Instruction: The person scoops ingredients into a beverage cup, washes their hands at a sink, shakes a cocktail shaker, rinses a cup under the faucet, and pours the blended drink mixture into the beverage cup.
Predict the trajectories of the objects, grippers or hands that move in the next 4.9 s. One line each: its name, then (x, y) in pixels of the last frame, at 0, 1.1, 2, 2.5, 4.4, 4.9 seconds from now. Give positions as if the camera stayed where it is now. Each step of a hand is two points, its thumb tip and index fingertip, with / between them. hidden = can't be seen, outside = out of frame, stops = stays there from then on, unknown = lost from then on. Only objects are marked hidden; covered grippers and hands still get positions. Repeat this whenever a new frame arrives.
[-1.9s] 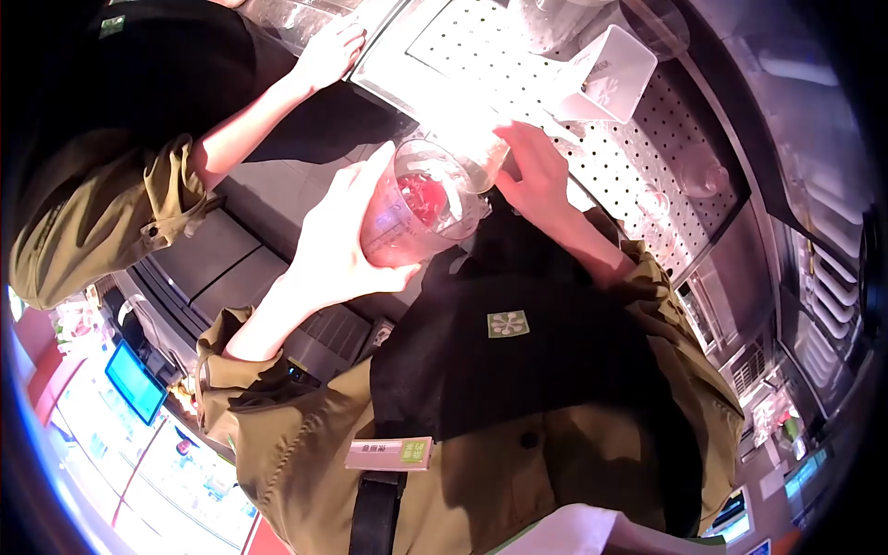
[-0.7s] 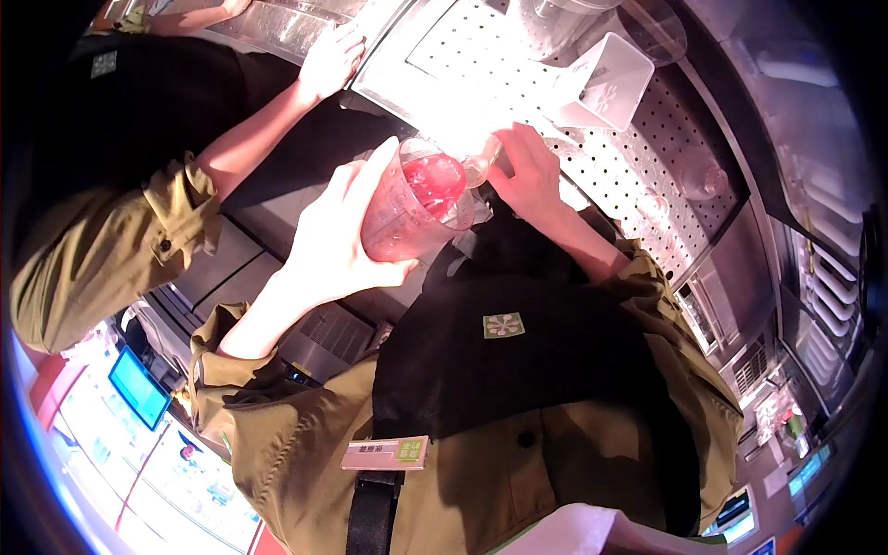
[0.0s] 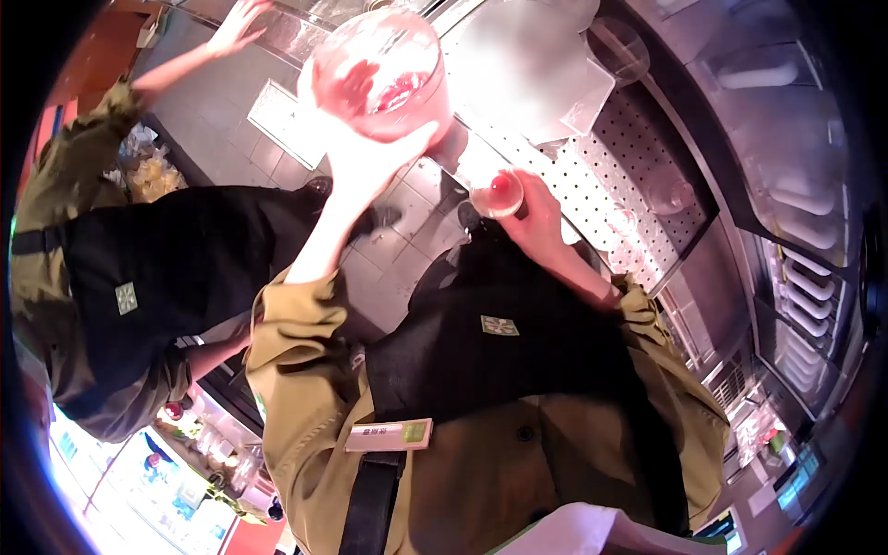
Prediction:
clear shaker cup: (382, 80) (456, 13) stops
small clear conical measuring cup: (498, 193) outside hidden hidden outside outside
right hand: (496, 201)/(507, 179) outside unknown

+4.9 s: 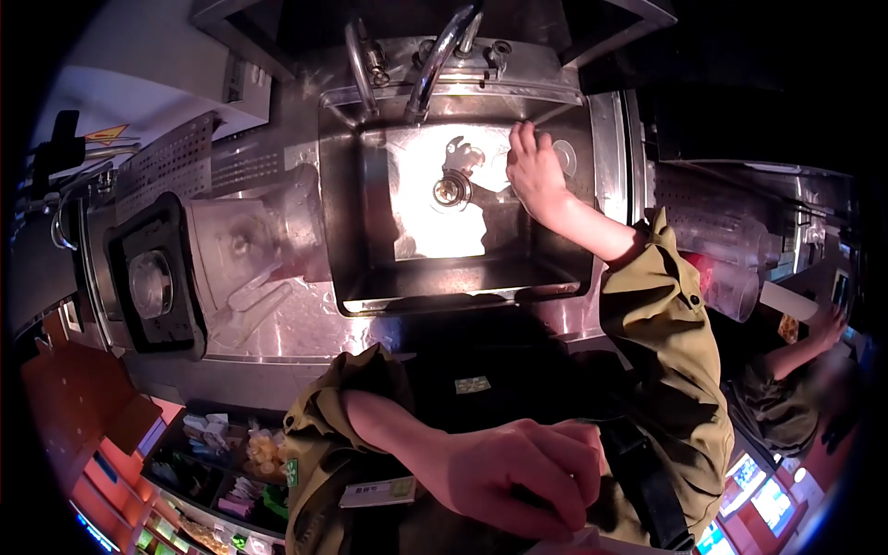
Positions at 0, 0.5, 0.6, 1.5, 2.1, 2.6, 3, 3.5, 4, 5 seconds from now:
small clear conical measuring cup: (552, 158) (498, 152) (498, 152) (424, 205) (558, 211) hidden hidden hidden hidden hidden
metal faucet handle: (498, 58) (505, 61) (508, 61) (508, 61) (508, 61) (508, 61) (508, 61) (508, 61) (508, 61) (521, 69)
left hand: (556, 535)/(567, 528) (517, 534)/(522, 532) (511, 536)/(516, 533) outside outside outside outside outside outside (538, 111)/(548, 80)
right hand: (523, 168)/(520, 149) (523, 125)/(513, 101) (514, 138)/(504, 111) (419, 223)/(425, 220) (533, 200)/(552, 201) unknown

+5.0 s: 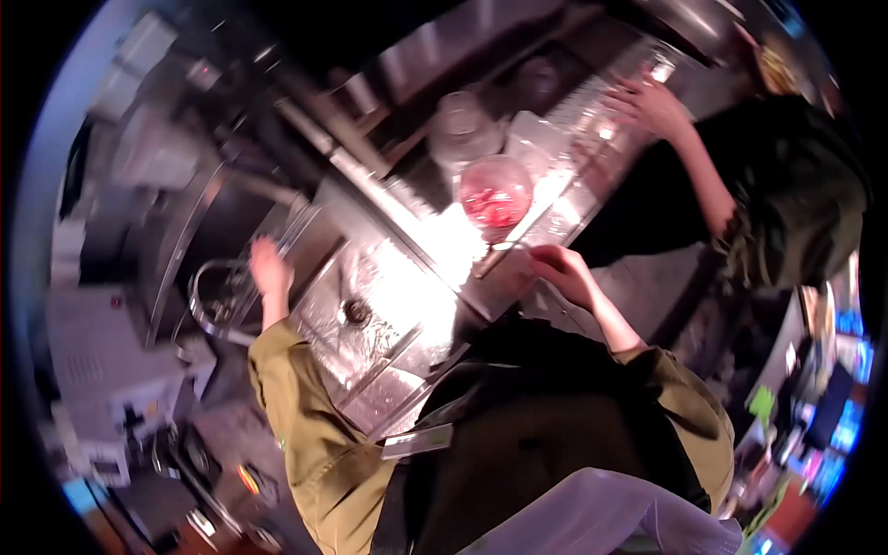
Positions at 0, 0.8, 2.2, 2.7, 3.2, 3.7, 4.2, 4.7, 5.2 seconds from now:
clear shaker cup: (495, 196) (495, 196) (496, 250) (497, 276) (488, 267) (487, 266) (484, 262) (481, 258) (481, 254)
square translucent beverage cup: (536, 144) (536, 144) (528, 204) (513, 236) (513, 230) (509, 230) (508, 228) (507, 225) (502, 225)
left hand: (284, 259)/(269, 241) (432, 269)/(409, 241) (534, 282)/(473, 234) (525, 323)/(465, 246) (503, 321)/(460, 233) (499, 321)/(454, 230) unknown
right hand: (535, 266)/(533, 256) (788, 418)/(778, 410) (538, 230)/(532, 181) (526, 254)/(517, 212) (518, 252)/(514, 207) stops

